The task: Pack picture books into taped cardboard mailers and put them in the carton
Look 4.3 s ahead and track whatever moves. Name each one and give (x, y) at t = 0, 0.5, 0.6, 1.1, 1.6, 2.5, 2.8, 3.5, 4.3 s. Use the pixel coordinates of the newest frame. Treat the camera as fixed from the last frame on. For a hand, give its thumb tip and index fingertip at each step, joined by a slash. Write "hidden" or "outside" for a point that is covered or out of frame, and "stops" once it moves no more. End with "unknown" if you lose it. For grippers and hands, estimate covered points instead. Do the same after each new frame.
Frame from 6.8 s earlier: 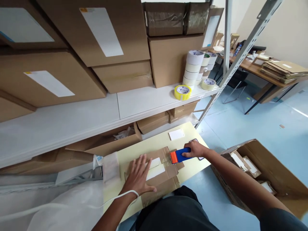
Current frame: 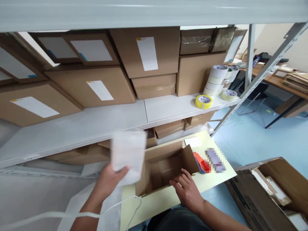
small brown cardboard box with white labels: (164, 170) (167, 167) (167, 168) (166, 170) (171, 172) (165, 170) (165, 170) (166, 167) (164, 170)
orange and blue tape dispenser: (202, 164) (202, 164) (202, 164) (202, 164) (202, 164) (202, 164) (201, 163) (198, 161) (173, 165)
picture book in white wrapping: (128, 156) (167, 167) (167, 167) (167, 167) (167, 167) (167, 167) (167, 167) hidden hidden
left hand: (131, 165)/(127, 157) (158, 164)/(158, 159) (151, 165)/(149, 159) (151, 176)/(150, 167) (160, 179)/(161, 171) (146, 195)/(147, 182) (145, 181)/(142, 171) (148, 177)/(148, 169) (149, 177)/(150, 168)
right hand: (177, 184)/(168, 181) (179, 182)/(172, 180) (180, 178)/(173, 176) (175, 175)/(174, 167) (194, 170)/(193, 162) (188, 163)/(184, 163) (180, 144)/(178, 141) (198, 164)/(199, 163) (175, 160)/(182, 163)

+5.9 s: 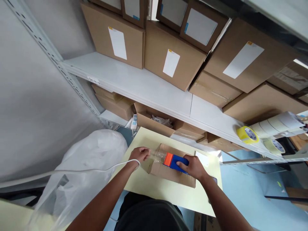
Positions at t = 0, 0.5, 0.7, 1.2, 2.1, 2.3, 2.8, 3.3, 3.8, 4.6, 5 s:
small brown cardboard box with white labels: (173, 167) (172, 166) (172, 167) (176, 168) (179, 165) (179, 165) (184, 165) (186, 166) (185, 166) (184, 164) (183, 164)
orange and blue tape dispenser: (176, 162) (175, 161) (175, 162) (174, 160) (203, 173) (210, 175) (211, 177) (213, 177) (206, 178) (197, 178) (197, 179)
left hand: (150, 150)/(150, 152) (153, 153)/(155, 153) (152, 155)/(151, 147) (159, 165)/(158, 147) (162, 164)/(166, 145) (161, 163)/(165, 145) (180, 182)/(191, 160) (179, 182)/(190, 159) (179, 180)/(189, 164) (197, 190)/(196, 176) (192, 189)/(196, 178)
right hand: (178, 162)/(184, 166) (176, 160)/(182, 165) (177, 160)/(183, 165) (175, 159)/(181, 162) (206, 176)/(211, 177) (212, 178)/(216, 179) (212, 179)/(215, 180) (215, 180)/(216, 181) (204, 178)/(207, 178) (195, 186)/(194, 181) (196, 190)/(194, 182)

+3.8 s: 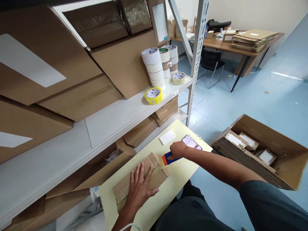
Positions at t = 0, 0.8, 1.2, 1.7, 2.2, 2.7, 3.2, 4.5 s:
small brown cardboard box with white labels: (140, 182) (137, 183) (135, 185) (122, 204) (128, 199) (136, 192) (141, 182) (139, 188)
orange and blue tape dispenser: (170, 158) (174, 158) (174, 159) (174, 159) (171, 163) (169, 174) (174, 183) (176, 197)
left hand: (156, 187)/(151, 166) (171, 176)/(165, 165) (166, 183)/(165, 167) (107, 179)/(107, 175) unknown
right hand: (169, 160)/(173, 153) (177, 165)/(175, 161) (179, 166)/(175, 162) (182, 165)/(178, 165) (178, 172)/(175, 167) (182, 181)/(175, 176) (187, 190)/(182, 186) (175, 189)/(177, 197)

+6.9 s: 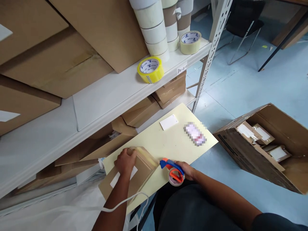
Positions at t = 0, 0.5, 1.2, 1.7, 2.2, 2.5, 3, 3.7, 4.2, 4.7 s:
small brown cardboard box with white labels: (128, 176) (128, 182) (134, 172) (134, 172) (126, 175) (126, 174) (132, 170) stops
orange and blue tape dispenser: (173, 171) (179, 171) (176, 168) (178, 166) (172, 169) (176, 171) (170, 160) (177, 174) (171, 171) (175, 166)
left hand: (133, 151)/(130, 151) (149, 165)/(151, 161) (123, 144)/(124, 143) (154, 163)/(155, 160) (126, 145)/(127, 142) (148, 171)/(151, 162) (152, 149)/(152, 145) (124, 141)/(124, 142) (123, 141)/(124, 143) (120, 144)/(121, 144)
right hand: (175, 161)/(171, 166) (179, 161)/(176, 165) (176, 157)/(174, 163) (178, 156)/(175, 160) (173, 159)/(171, 164) (176, 161)/(174, 166) (173, 152)/(170, 157) (176, 164)/(176, 169) (165, 163)/(170, 163) (174, 160)/(179, 165)

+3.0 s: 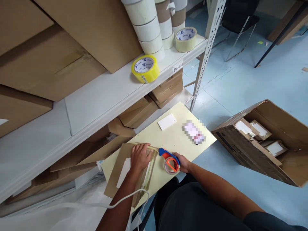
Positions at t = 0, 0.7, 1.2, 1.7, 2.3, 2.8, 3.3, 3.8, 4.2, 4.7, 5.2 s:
small brown cardboard box with white labels: (131, 173) (133, 172) (133, 173) (133, 174) (127, 182) (127, 184) (138, 175) (141, 171) (140, 172) (125, 177) (118, 171)
orange and blue tape dispenser: (170, 160) (177, 174) (171, 171) (175, 166) (173, 144) (167, 151) (170, 145) (125, 115) (90, 93) (92, 89) (92, 89)
left hand: (151, 150)/(151, 146) (122, 143)/(122, 144) (121, 143)/(122, 144) (118, 146)/(120, 146) (84, 205)/(86, 199) (99, 209)/(103, 199) (109, 200)/(113, 191) (117, 190)/(113, 181) (119, 195)/(115, 185) (113, 203)/(110, 192) (158, 135)/(159, 129)
right hand: (172, 152)/(169, 157) (176, 164)/(176, 169) (165, 163)/(170, 163) (174, 159)/(179, 165) (175, 152)/(172, 146) (143, 184)/(142, 164) (171, 152)/(170, 145) (137, 128)/(139, 119) (95, 95)/(97, 90) (159, 126)/(158, 119) (166, 128)/(164, 121)

